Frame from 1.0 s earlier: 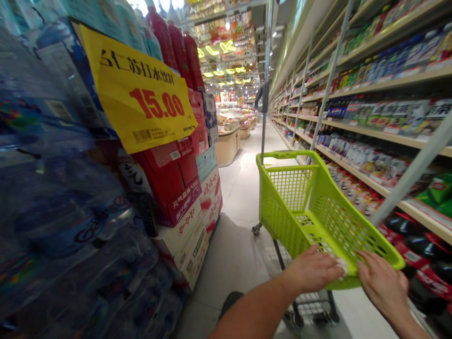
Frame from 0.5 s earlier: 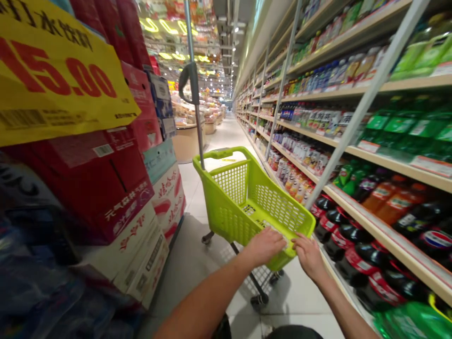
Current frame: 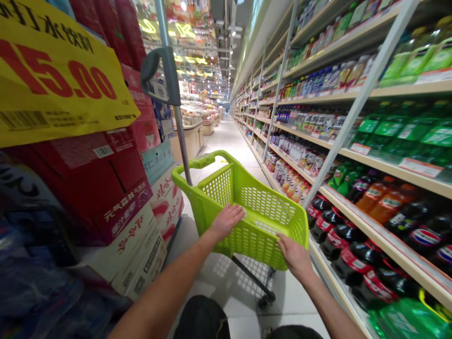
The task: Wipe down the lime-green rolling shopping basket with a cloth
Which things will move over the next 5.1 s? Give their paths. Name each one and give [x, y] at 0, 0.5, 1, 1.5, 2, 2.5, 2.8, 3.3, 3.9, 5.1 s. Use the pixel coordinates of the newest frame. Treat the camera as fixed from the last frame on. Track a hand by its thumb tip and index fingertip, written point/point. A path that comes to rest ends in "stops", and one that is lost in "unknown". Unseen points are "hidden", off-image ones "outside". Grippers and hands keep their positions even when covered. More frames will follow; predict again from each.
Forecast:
lime-green rolling shopping basket: [244, 212] [242, 213] [245, 212] [246, 212] [248, 211] [245, 209] [243, 209] [246, 211] [246, 210] [261, 214]
whitish cleaning cloth: [240, 210] [228, 208] [244, 215] [254, 219] [260, 224] [244, 221] [305, 242] [329, 247] [293, 229] [241, 206]
left hand: [236, 221]/[245, 215] [222, 211]/[228, 206] [240, 219]/[244, 213] [247, 223]/[254, 218] [257, 226]/[263, 218] [228, 225]/[235, 209] [235, 224]/[240, 210] [241, 227]/[246, 211] [244, 227]/[247, 211] unknown
right hand: [278, 243]/[276, 236] [282, 242]/[280, 237] [290, 241]/[285, 238] [295, 243]/[289, 241] [293, 239]/[288, 234] [248, 228]/[245, 214] [305, 249]/[299, 233] [325, 252]/[318, 236] [296, 243]/[288, 226] [243, 211]/[238, 201]

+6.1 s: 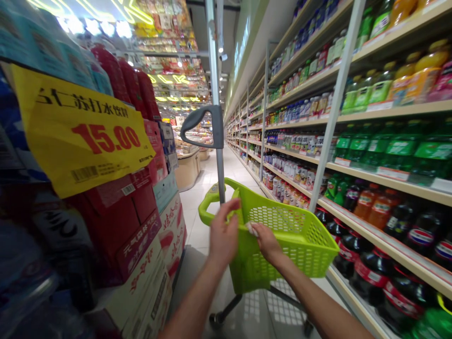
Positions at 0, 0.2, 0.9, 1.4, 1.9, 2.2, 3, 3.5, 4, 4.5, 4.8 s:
whitish cleaning cloth: [252, 229] [229, 220] [221, 169] [222, 184] [224, 233] [232, 254] [233, 252] [237, 226] [241, 252] [251, 247] [258, 255]
left hand: [225, 218]/[227, 205] [213, 222]/[218, 207] [212, 230]/[223, 215] [211, 230]/[222, 214] [213, 229]/[224, 215] [216, 235]/[221, 219] [231, 239]/[239, 243] [221, 233]/[226, 218] [218, 236]/[225, 221] [216, 235]/[224, 221] [221, 241]/[226, 224]
right hand: [258, 235]/[248, 224] [237, 230]/[227, 217] [223, 187]/[213, 182] [226, 196]/[216, 191] [227, 247]/[219, 240] [239, 260]/[229, 248] [232, 267]/[230, 245] [241, 238]/[230, 231] [242, 263]/[231, 256] [252, 262]/[240, 253] [261, 269]/[248, 261]

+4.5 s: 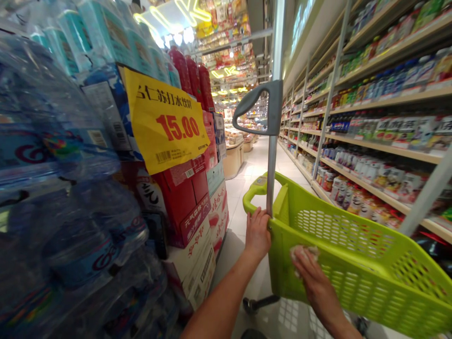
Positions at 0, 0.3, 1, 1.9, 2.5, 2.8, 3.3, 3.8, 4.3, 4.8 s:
lime-green rolling shopping basket: [339, 254] [335, 252] [320, 236] [318, 237] [318, 237] [318, 236] [313, 234] [315, 232] [321, 239] [321, 239]
whitish cleaning cloth: [304, 256] [312, 267] [341, 249] [364, 298] [382, 328] [440, 291] outside [398, 296] [365, 304] [314, 289]
left hand: [263, 231]/[272, 218] [269, 239]/[275, 222] [297, 249]/[305, 233] [352, 296]/[351, 276] [383, 330]/outside [360, 283]/[362, 269] [322, 266]/[326, 244] [325, 269]/[331, 244] [373, 318]/[360, 315] [316, 301]/[317, 295]
right hand: [304, 272]/[290, 258] [315, 284]/[297, 269] [340, 275]/[325, 257] [384, 306]/[365, 284] outside/[374, 320] [441, 312]/[416, 283] outside [419, 311]/[398, 296] [382, 304]/[367, 291] [323, 302]/[308, 285]

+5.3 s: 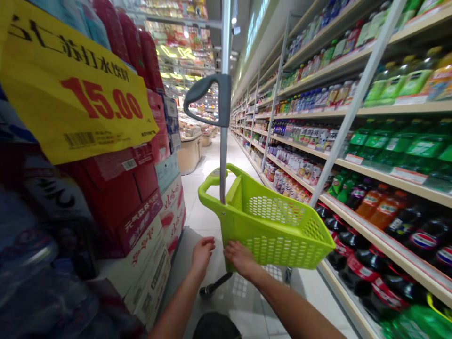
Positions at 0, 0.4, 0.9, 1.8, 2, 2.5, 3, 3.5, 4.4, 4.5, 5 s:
lime-green rolling shopping basket: [265, 217] [271, 224] [264, 218] [259, 214] [257, 214] [257, 214] [262, 218] [270, 226] [265, 218] [267, 218] [270, 218]
whitish cleaning cloth: [227, 250] [232, 227] [263, 253] [305, 257] [324, 240] [326, 262] [272, 222] [292, 224] [258, 215] [281, 223] [238, 221]
left hand: [213, 244]/[214, 238] [222, 227]/[228, 217] [241, 227]/[247, 212] [265, 243]/[271, 226] [266, 242]/[270, 226] [264, 245]/[270, 229] [257, 242]/[260, 222] [246, 241]/[247, 220] [233, 223]/[236, 208] [219, 215]/[220, 199] [216, 219]/[224, 200]
right hand: [224, 251]/[219, 249] [235, 240]/[227, 239] [266, 258]/[255, 254] [319, 268]/[306, 254] [331, 259]/[323, 242] [333, 268]/[322, 251] [283, 234]/[272, 223] [297, 235]/[291, 223] [270, 228]/[260, 216] [287, 232]/[277, 219] [232, 237]/[225, 233]

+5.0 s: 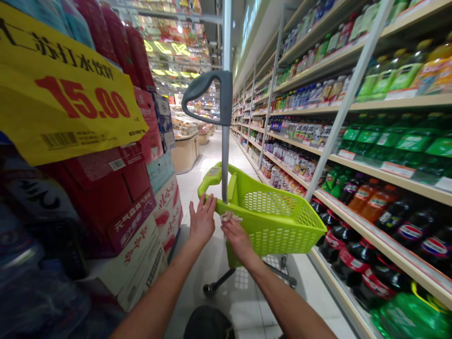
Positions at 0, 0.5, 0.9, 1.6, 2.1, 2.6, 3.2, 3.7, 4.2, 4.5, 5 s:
lime-green rolling shopping basket: [261, 215] [261, 215] [260, 213] [256, 214] [256, 214] [256, 220] [252, 218] [258, 210] [271, 208] [285, 203] [283, 207]
whitish cleaning cloth: [230, 218] [238, 207] [240, 201] [300, 220] [288, 219] [215, 132] [213, 175] [224, 200] [249, 219] [266, 209] [268, 207]
left hand: [208, 217]/[216, 198] [213, 219]/[220, 200] [236, 224]/[243, 208] [241, 228]/[246, 211] [240, 230]/[245, 211] [206, 210]/[209, 194] [210, 213]/[215, 196] [213, 204]/[216, 194] [237, 210]/[235, 201] [259, 219]/[262, 204] unknown
right hand: [224, 234]/[217, 230] [248, 218]/[239, 206] [249, 213]/[241, 204] [305, 227]/[294, 215] [293, 230]/[283, 218] [219, 149]/[207, 140] [223, 172]/[214, 165] [232, 212]/[226, 204] [260, 227]/[251, 219] [269, 210]/[261, 204] [277, 216]/[266, 206]

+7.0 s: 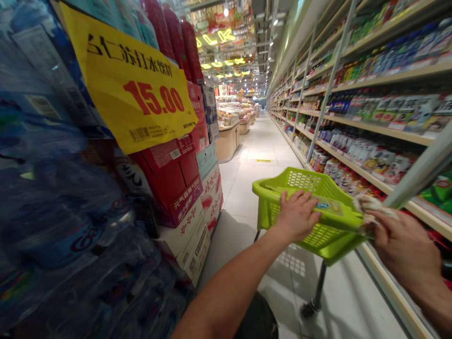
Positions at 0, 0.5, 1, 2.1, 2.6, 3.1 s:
lime-green rolling shopping basket: [312, 213] [314, 212] [322, 217] [311, 208] [318, 213] [316, 217]
whitish cleaning cloth: [371, 211] [334, 197] [320, 195] [280, 184] [317, 199] [317, 196]
left hand: [322, 214]/[320, 202] [344, 211]/[336, 203] [325, 210]/[334, 203] [287, 193]/[295, 188] [304, 193]/[311, 187] [318, 211]/[314, 196]
right hand: [366, 220]/[362, 211] [355, 205]/[358, 189] [346, 210]/[344, 198] [377, 213]/[372, 198] [386, 222]/[384, 205] [381, 226]/[379, 207]

